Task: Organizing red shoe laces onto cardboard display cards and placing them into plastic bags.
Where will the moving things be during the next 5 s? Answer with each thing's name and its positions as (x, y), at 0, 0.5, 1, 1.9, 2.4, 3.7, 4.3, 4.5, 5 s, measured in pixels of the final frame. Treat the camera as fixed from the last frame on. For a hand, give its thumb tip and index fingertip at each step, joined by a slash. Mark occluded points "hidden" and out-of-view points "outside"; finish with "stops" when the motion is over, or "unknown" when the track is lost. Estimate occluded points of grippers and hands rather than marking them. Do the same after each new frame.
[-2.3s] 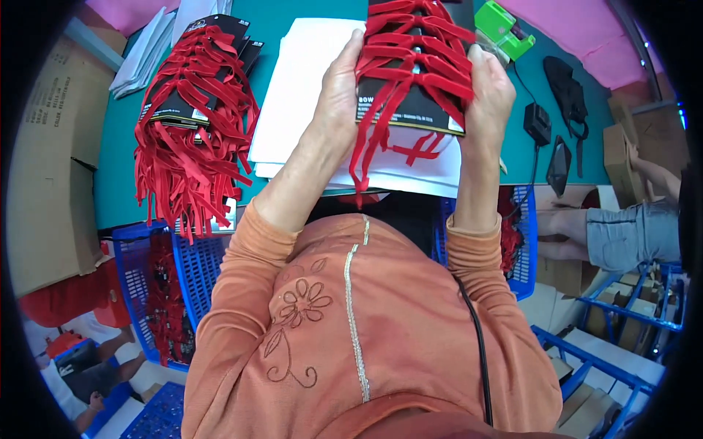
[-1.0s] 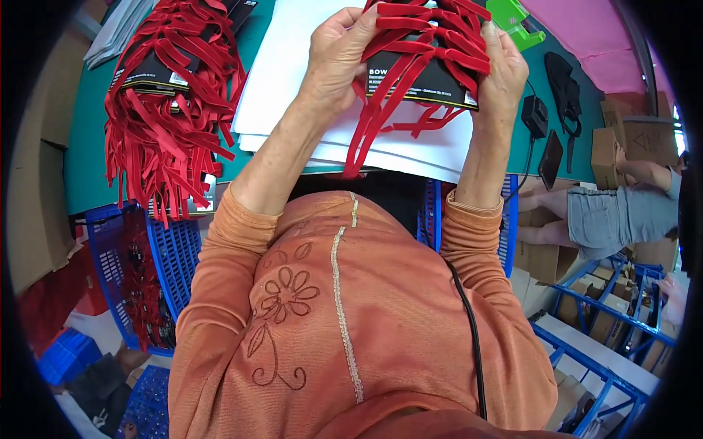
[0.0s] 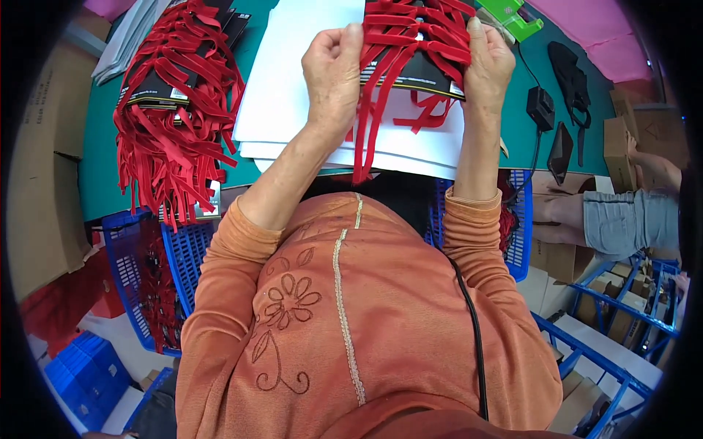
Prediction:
black display cards with red ribbon bows: (415, 42) (406, 32) (395, 13) outside outside (346, 13) (345, 17) (347, 18) (338, 28)
left hand: (360, 30)/(359, 35) (350, 59)/(355, 77) (320, 35)/(332, 47) (316, 27)/(324, 36) (328, 33)/(338, 42) outside outside outside (345, 9)/(343, 10)
right hand: (471, 21)/(462, 20) (460, 26)/(446, 31) (459, 8)/(435, 13) (411, 45)/(385, 44) (401, 34)/(375, 34) (402, 47)/(379, 56) (402, 48)/(380, 57) (404, 46)/(381, 55) (398, 45)/(375, 50)

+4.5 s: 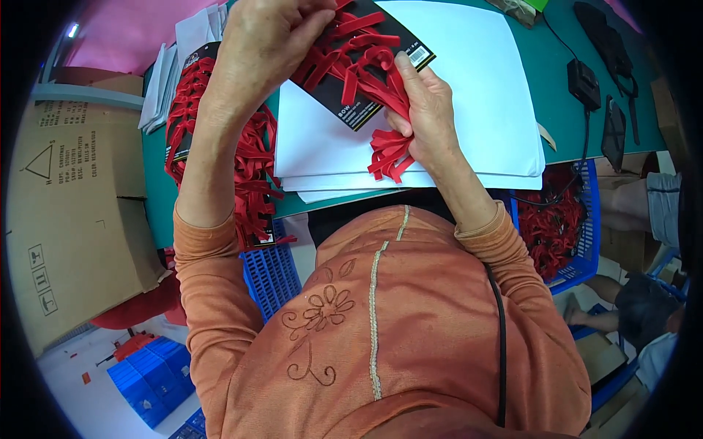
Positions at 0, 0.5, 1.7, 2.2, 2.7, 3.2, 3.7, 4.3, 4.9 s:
black display cards with red ribbon bows: (338, 47) (337, 57) (326, 60) (327, 49) (337, 55) (334, 54) (337, 52) (357, 39) (369, 39)
left hand: (327, 17)/(329, 15) (337, 36)/(336, 36) (358, 44)/(374, 31) (402, 93)/(399, 44) (293, 21)/(305, 14) (300, 23)/(300, 27) (308, 29)/(306, 27) outside (328, 49)/(324, 47)
right hand: (406, 58)/(389, 72) (400, 58)/(381, 68) (381, 56)/(374, 74) (408, 45)/(396, 58) (410, 47)/(396, 62) (412, 46)/(396, 63) (416, 43)/(404, 61) (442, 24)/(435, 45) (452, 22)/(439, 38)

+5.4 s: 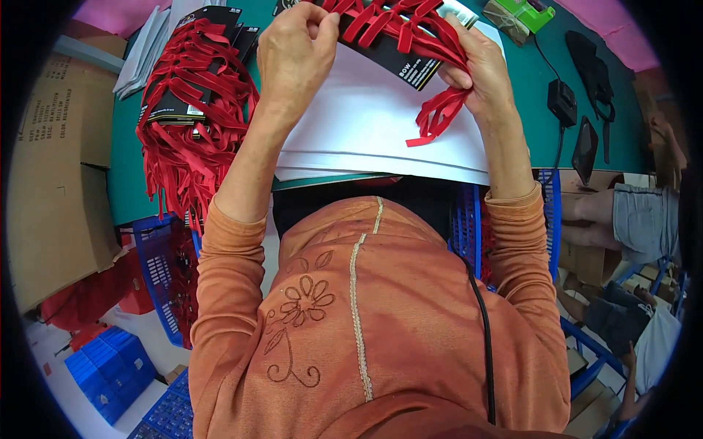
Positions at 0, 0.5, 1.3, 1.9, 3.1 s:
black display cards with red ribbon bows: (379, 20) (372, 16) (437, 53) (353, 65) (347, 67)
left hand: (339, 18)/(327, 17) (392, 54)/(382, 52) (259, 69)/(261, 59) (262, 78)/(267, 68) (313, 57)/(306, 56)
right hand: (453, 16)/(434, 29) (454, 13)/(439, 31) (509, 49)/(497, 56) (409, 39)/(412, 60) (458, 60)/(462, 64)

